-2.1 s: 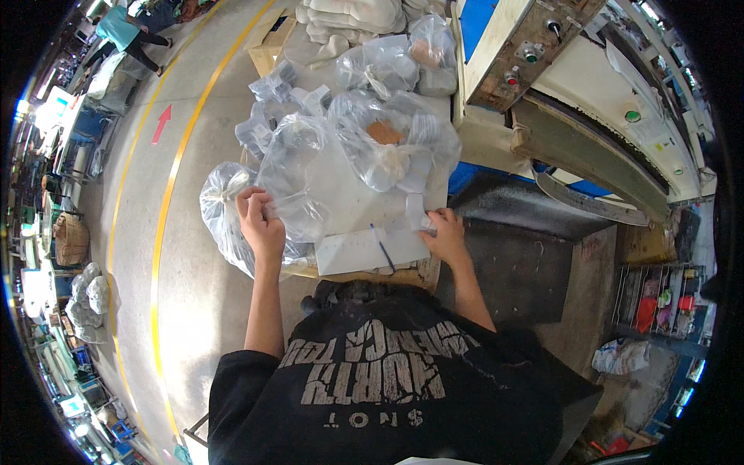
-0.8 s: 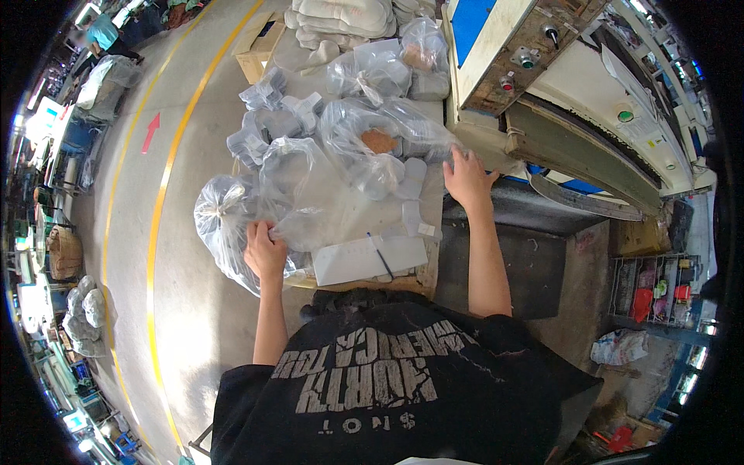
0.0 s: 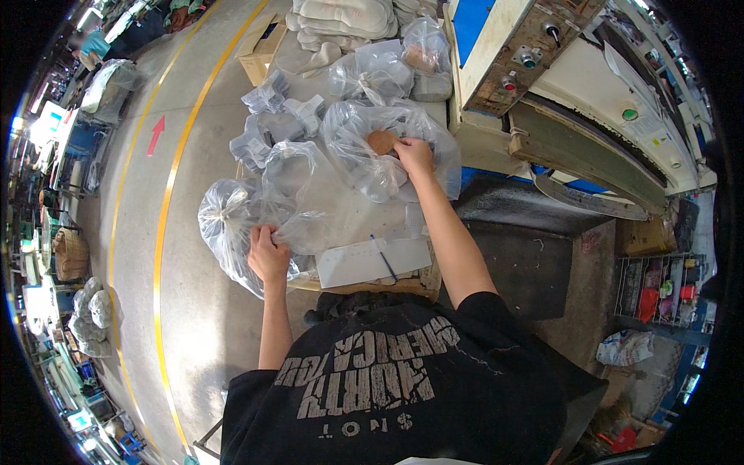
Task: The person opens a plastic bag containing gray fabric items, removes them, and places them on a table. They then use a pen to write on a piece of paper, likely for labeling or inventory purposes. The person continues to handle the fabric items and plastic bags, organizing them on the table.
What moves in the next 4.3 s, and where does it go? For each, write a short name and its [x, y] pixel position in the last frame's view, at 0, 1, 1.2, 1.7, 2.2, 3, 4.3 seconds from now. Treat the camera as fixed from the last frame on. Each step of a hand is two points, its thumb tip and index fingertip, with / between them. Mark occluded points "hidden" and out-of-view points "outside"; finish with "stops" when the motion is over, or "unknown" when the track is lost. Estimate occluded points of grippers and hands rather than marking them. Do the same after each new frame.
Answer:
brown cardboard tag: [382, 142] [384, 142] [386, 149] [383, 157] [378, 161] [378, 166] [418, 159]
right hand: [394, 140]/[398, 147] [412, 125]/[404, 137] [418, 124]/[409, 144] [416, 128]/[405, 148] [416, 132]/[406, 157] [415, 136]/[404, 159] [437, 142]/[435, 146]

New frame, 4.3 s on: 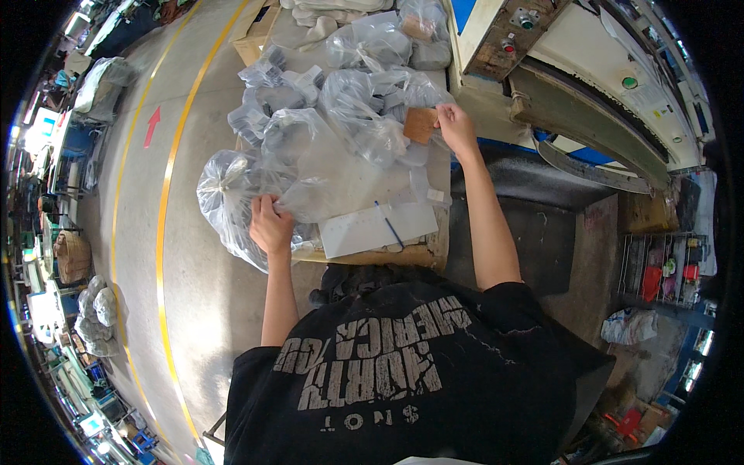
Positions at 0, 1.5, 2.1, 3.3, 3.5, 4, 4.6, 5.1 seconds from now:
blue ballpoint pen: [389, 226] [375, 252] [382, 235] [362, 243] [361, 242] [365, 241] [335, 249] [327, 251]
right hand: [438, 107]/[437, 112] [384, 224]/[387, 229] [394, 207]/[392, 218] [371, 213]/[372, 221] [371, 213]/[372, 221] [374, 212]/[374, 221] [337, 222]/[343, 231] [332, 224]/[337, 230]

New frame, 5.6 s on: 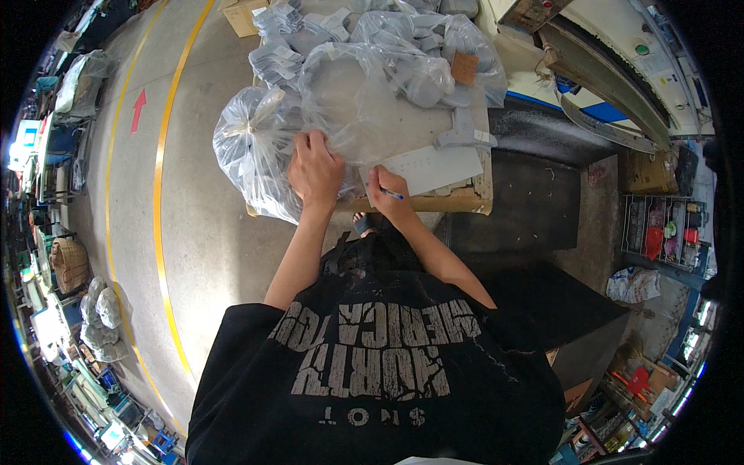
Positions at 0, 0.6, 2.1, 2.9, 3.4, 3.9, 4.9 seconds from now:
blue ballpoint pen: [388, 192] [389, 192] [391, 205] [394, 202] [420, 196] [452, 193] [424, 193]
right hand: [370, 171]/[375, 179] [372, 171]/[377, 178] [376, 182]/[378, 192] [377, 180]/[379, 190] [406, 172]/[405, 185] [443, 166]/[437, 179] [413, 170]/[414, 181]

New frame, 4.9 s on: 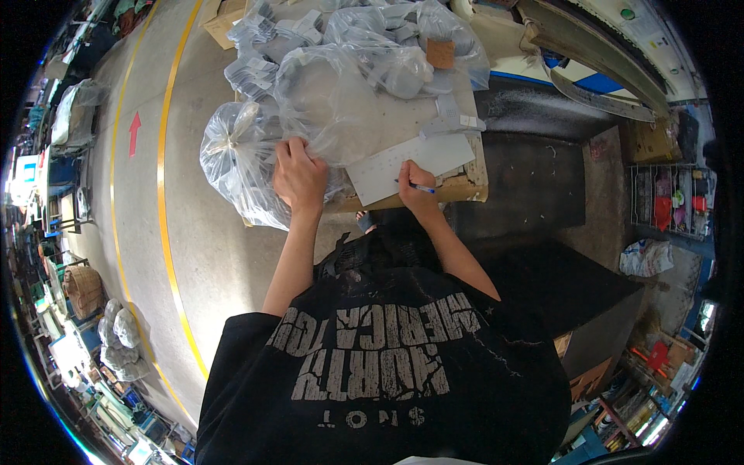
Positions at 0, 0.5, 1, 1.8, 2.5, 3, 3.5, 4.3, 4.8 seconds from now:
blue ballpoint pen: [416, 186] [428, 175] [425, 156] [412, 159] [411, 157] [417, 149] stops
knotted plastic bag of gray fabric pieces: [245, 160] [245, 160] [245, 160] [245, 160] [245, 160] [245, 160] [265, 166] [270, 169] [268, 175]
empty clear plastic bag: [322, 101] [321, 102] [324, 102] [318, 103] [318, 106] [337, 111] stops
left hand: [306, 156]/[302, 144] [305, 156]/[302, 146] [305, 159]/[301, 149] [299, 166]/[295, 156] [303, 165]/[300, 154] [303, 165]/[287, 137] [281, 163]/[247, 166] [243, 182]/[248, 184] [233, 212]/[232, 203]
right hand: [402, 163]/[405, 175] [407, 159]/[408, 168] [424, 169]/[431, 163] [425, 168]/[422, 155] [415, 163]/[420, 157] [419, 166]/[419, 159] [415, 165]/[416, 161] [413, 164]/[407, 152] [415, 164]/[410, 154]

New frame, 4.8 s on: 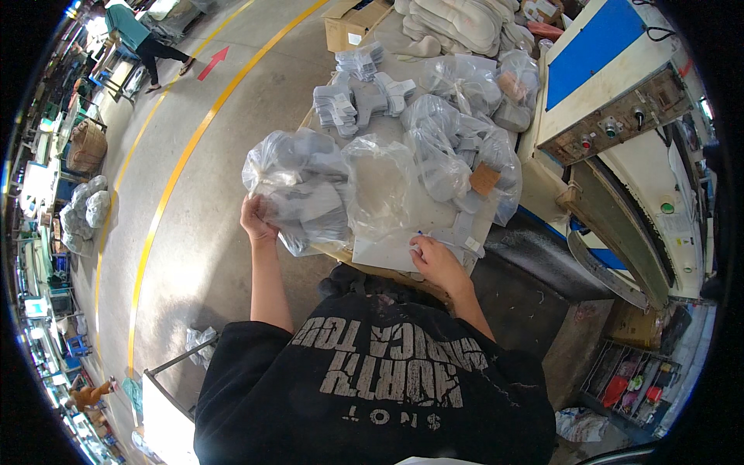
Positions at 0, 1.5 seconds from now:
blue ballpoint pen: [417, 241] [437, 250]
left hand: [254, 198]/[257, 191] [332, 283]/[338, 279]
right hand: [412, 254]/[414, 243] [381, 279]/[391, 281]

